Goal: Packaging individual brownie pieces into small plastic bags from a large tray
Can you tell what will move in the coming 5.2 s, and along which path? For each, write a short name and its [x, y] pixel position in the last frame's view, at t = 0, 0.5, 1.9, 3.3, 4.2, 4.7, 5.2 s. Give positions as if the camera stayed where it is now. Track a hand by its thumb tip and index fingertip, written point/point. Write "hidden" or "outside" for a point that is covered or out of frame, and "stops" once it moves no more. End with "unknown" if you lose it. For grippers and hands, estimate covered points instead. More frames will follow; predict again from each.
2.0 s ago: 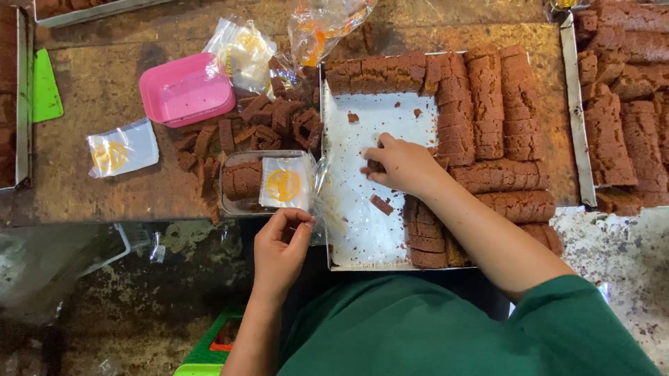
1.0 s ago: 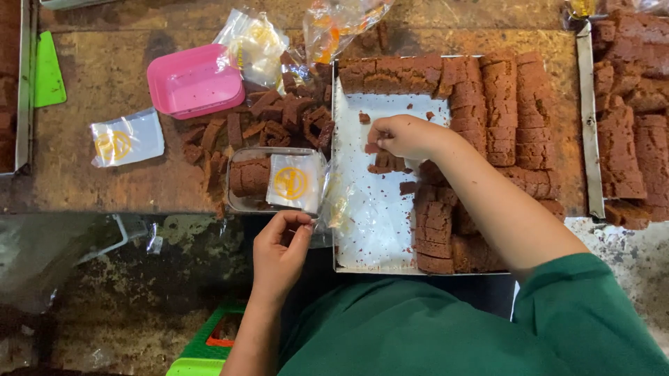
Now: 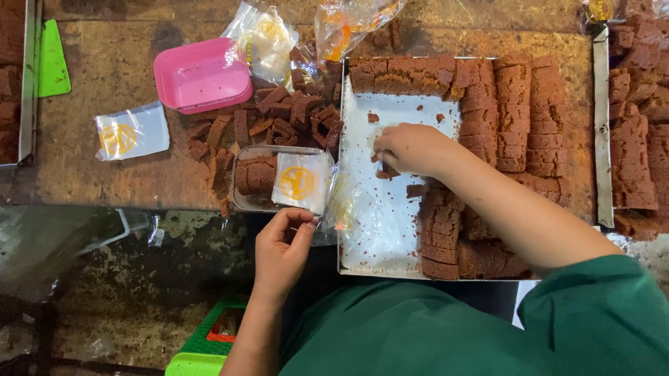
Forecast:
brownie slice: [388, 170] [386, 168] [414, 215] hidden hidden hidden hidden
clear plastic bag with yellow logo: hidden hidden [310, 182] [352, 195] [362, 200] [375, 210] [383, 205]
brownie slice: hidden hidden [465, 177] [465, 177] [525, 194] [447, 202] [396, 232]
left hand: [309, 225]/[312, 220] [321, 223]/[323, 217] [400, 229]/[411, 189] [383, 235]/[379, 207] [378, 228]/[373, 223] [390, 235]/[388, 231] [394, 243]/[403, 206]
right hand: [382, 156]/[377, 150] [390, 178]/[384, 161] [412, 231]/[404, 218] [501, 174]/[481, 159] [563, 189]/[514, 182] [439, 225]/[446, 177] [408, 247]/[404, 240]

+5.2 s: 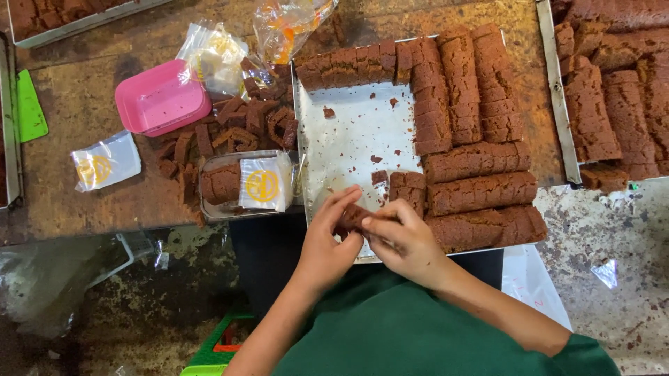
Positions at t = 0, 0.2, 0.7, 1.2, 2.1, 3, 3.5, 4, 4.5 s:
clear plastic bag with yellow logo: [337, 194] [338, 192] [383, 201] [411, 278] hidden hidden hidden hidden hidden
brownie slice: [355, 218] [371, 223] [379, 205] [418, 281] hidden hidden hidden hidden hidden
clear plastic bag with yellow logo: [262, 185] [262, 185] [262, 185] [262, 185] [330, 201] [336, 194] [343, 192] [376, 205] hidden
brownie slice: hidden hidden hidden [407, 180] [406, 181] [394, 187] [367, 205] [366, 205] hidden
clear plastic bag with yellow logo: hidden hidden hidden hidden [260, 185] [260, 185] [260, 185] [260, 185] [370, 181]
left hand: [354, 230]/[357, 193] [361, 227]/[362, 201] [400, 253]/[417, 227] [309, 191]/[314, 192] [317, 202]/[310, 204] [342, 236]/[365, 210] [348, 216]/[355, 183] [410, 256]/[426, 240] [341, 195]/[347, 179]
right hand: [370, 232]/[361, 225] [375, 233]/[358, 216] [396, 213]/[392, 183] [424, 274]/[400, 290] [424, 187]/[419, 167] [402, 206]/[416, 176] [375, 230]/[392, 167] [381, 194]/[369, 173] [402, 194]/[422, 140]

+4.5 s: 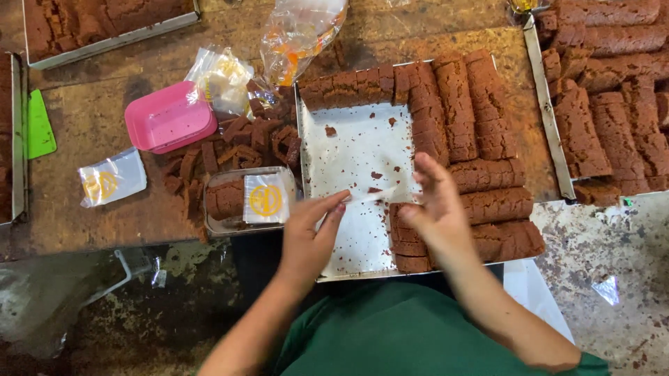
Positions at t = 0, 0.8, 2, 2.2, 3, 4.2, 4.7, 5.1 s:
clear plastic bag with yellow logo: [371, 195] [332, 274] [350, 207] [365, 98] hidden hidden hidden hidden
brownie slice: [406, 212] [397, 224] [353, 211] [368, 90] hidden hidden hidden hidden
clear plastic bag with yellow logo: [266, 200] [266, 200] [266, 200] [263, 197] [313, 193] hidden hidden hidden
brownie slice: hidden hidden [331, 231] [331, 231] [327, 217] hidden hidden hidden
clear plastic bag with yellow logo: hidden hidden hidden hidden [257, 202] [261, 201] [340, 210] hidden
brownie slice: hidden hidden [326, 244] [326, 244] hidden [332, 196] [345, 209] hidden
brownie slice: hidden hidden hidden [315, 254] [315, 254] [315, 254] [326, 243] [332, 237]
left hand: [343, 209]/[348, 194] [307, 238]/[312, 241] [376, 263]/[388, 239] [297, 203]/[305, 197] [318, 221]/[324, 188] [288, 222]/[294, 200] [350, 246]/[366, 231] [288, 211]/[278, 207]
right hand: [402, 208]/[421, 157] [411, 260]/[386, 198] [360, 217]/[367, 173] [403, 188]/[410, 135] [341, 227]/[329, 218] [349, 214]/[353, 181] [360, 211]/[344, 181] [340, 230]/[350, 205]

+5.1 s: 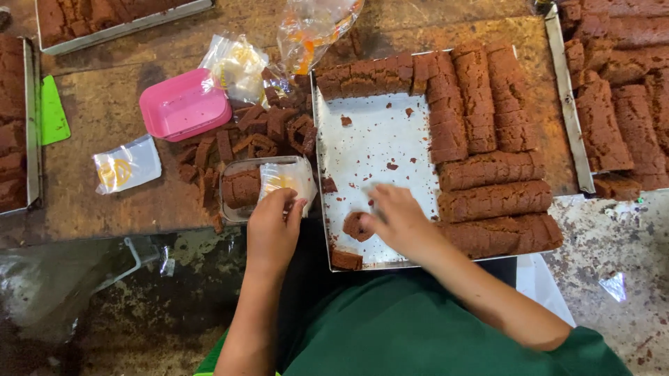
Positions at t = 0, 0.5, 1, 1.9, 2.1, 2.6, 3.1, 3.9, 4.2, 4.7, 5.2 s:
clear plastic bag with yellow logo: [282, 184] [281, 183] [343, 200] hidden hidden hidden hidden hidden hidden hidden hidden
brownie slice: [359, 226] [362, 177] [357, 199] hidden hidden hidden hidden hidden hidden hidden hidden
clear plastic bag with yellow logo: hidden hidden [282, 191] [368, 223] [349, 217] [346, 188] [360, 186] hidden hidden hidden hidden
brownie slice: [346, 259] [346, 259] [346, 259] [346, 259] [355, 241] [379, 193] [356, 184] hidden hidden hidden hidden
clear plastic bag with yellow logo: hidden hidden hidden [282, 189] [282, 189] [282, 189] [282, 189] [279, 185] [332, 179] [401, 186] hidden
brownie slice: hidden hidden hidden hidden hidden hidden hidden [375, 148] [375, 179] [404, 190] hidden
brownie slice: hidden hidden hidden hidden hidden hidden hidden hidden [413, 136] [413, 136] [414, 118]
left hand: [305, 202]/[295, 197] [297, 196]/[295, 189] [358, 238]/[371, 218] [369, 199]/[372, 199] [347, 203]/[355, 196] [346, 220]/[358, 203] [372, 237]/[385, 215] [289, 202]/[291, 201] [334, 214]/[340, 178] [345, 216]/[350, 207] [282, 193]/[284, 187]
right hand: [357, 220]/[366, 196] [363, 193]/[381, 161] [365, 210]/[371, 173] [362, 276]/[357, 238] [350, 252]/[346, 237] [376, 213]/[400, 191] [379, 204]/[367, 173] [374, 169]/[367, 148] [369, 201]/[380, 160] [417, 184]/[393, 174] [410, 128]/[411, 106]

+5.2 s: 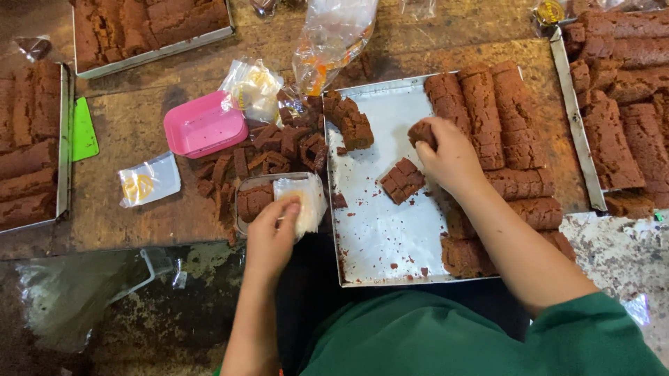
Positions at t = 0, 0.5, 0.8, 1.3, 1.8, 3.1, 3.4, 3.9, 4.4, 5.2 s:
clear plastic bag with yellow logo: [297, 203] [338, 196] [353, 183] hidden hidden hidden hidden hidden hidden hidden
brownie slice: [422, 135] [359, 201] [371, 218] hidden hidden hidden hidden hidden hidden hidden
clear plastic bag with yellow logo: hidden [294, 205] [294, 205] [302, 202] [346, 223] hidden hidden hidden hidden hidden
brownie slice: [401, 181] [401, 181] [401, 181] [397, 184] [384, 181] hidden hidden hidden hidden hidden
clear plastic bag with yellow logo: hidden hidden hidden hidden [293, 203] [295, 201] [297, 199] [346, 210] [370, 202] hidden
brownie slice: hidden hidden hidden hidden hidden [373, 173] [364, 196] [372, 194] [368, 200] hidden
clear plastic bag with yellow logo: hidden hidden hidden hidden hidden hidden hidden [293, 201] [293, 201] [328, 185]
left hand: [295, 207]/[296, 201] [342, 221]/[355, 182] [355, 219]/[366, 196] [290, 199]/[292, 189] [340, 233]/[337, 216] [312, 219]/[303, 205] [293, 206]/[296, 198] [335, 225]/[351, 196] [369, 240]/[384, 230] [331, 215]/[332, 184]
right hand: [418, 144]/[418, 124] [361, 219]/[374, 195] [374, 239]/[368, 181] [418, 197]/[396, 164] [392, 202]/[406, 171] [427, 157]/[433, 118] [363, 216]/[371, 198] [376, 213]/[375, 175] [376, 211]/[363, 184] [347, 212]/[351, 199]

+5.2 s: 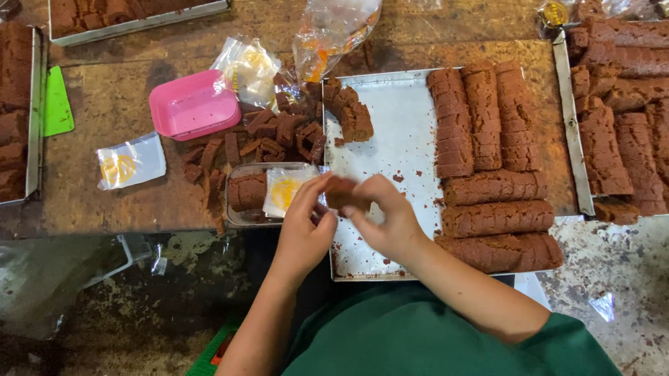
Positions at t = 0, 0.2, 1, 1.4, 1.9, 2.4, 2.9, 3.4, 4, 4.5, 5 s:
clear plastic bag with yellow logo: [329, 180] [340, 162] hidden hidden hidden hidden hidden hidden hidden hidden hidden
brownie slice: [346, 193] [356, 204] hidden hidden hidden hidden hidden hidden hidden hidden hidden
clear plastic bag with yellow logo: [286, 193] [286, 193] [289, 188] [295, 190] [348, 176] hidden hidden hidden hidden hidden hidden
brownie slice: hidden hidden hidden [386, 181] [376, 211] hidden hidden hidden hidden hidden hidden
clear plastic bag with yellow logo: hidden hidden hidden hidden [290, 198] [291, 198] [294, 191] [374, 208] hidden hidden hidden
brownie slice: hidden hidden hidden [387, 222] [387, 222] [387, 222] [380, 194] [371, 204] hidden hidden hidden
clear plastic bag with yellow logo: hidden hidden hidden hidden hidden hidden hidden [291, 198] [294, 193] [355, 200] [393, 158]
brownie slice: [353, 118] [353, 118] [333, 106] [410, 252] [410, 252] [410, 252] [410, 252] [409, 254] [408, 257] [367, 213] [393, 212]
left hand: [329, 211]/[331, 178] [340, 203]/[347, 175] [300, 204]/[290, 206] [323, 213]/[320, 205] [353, 212]/[363, 181] [324, 202]/[334, 192] [305, 211]/[310, 198] [385, 246]/[397, 232] [287, 201]/[290, 191] [355, 227]/[367, 189] [379, 226]/[396, 200]
right hand: [347, 208]/[352, 195] [353, 219]/[341, 190] [331, 117]/[327, 102] [387, 179]/[386, 176] [374, 230]/[370, 199] [448, 155]/[447, 108] [385, 209]/[377, 174] [378, 231]/[374, 181] [413, 260]/[394, 243] [373, 229]/[372, 227] [389, 229]/[402, 210]

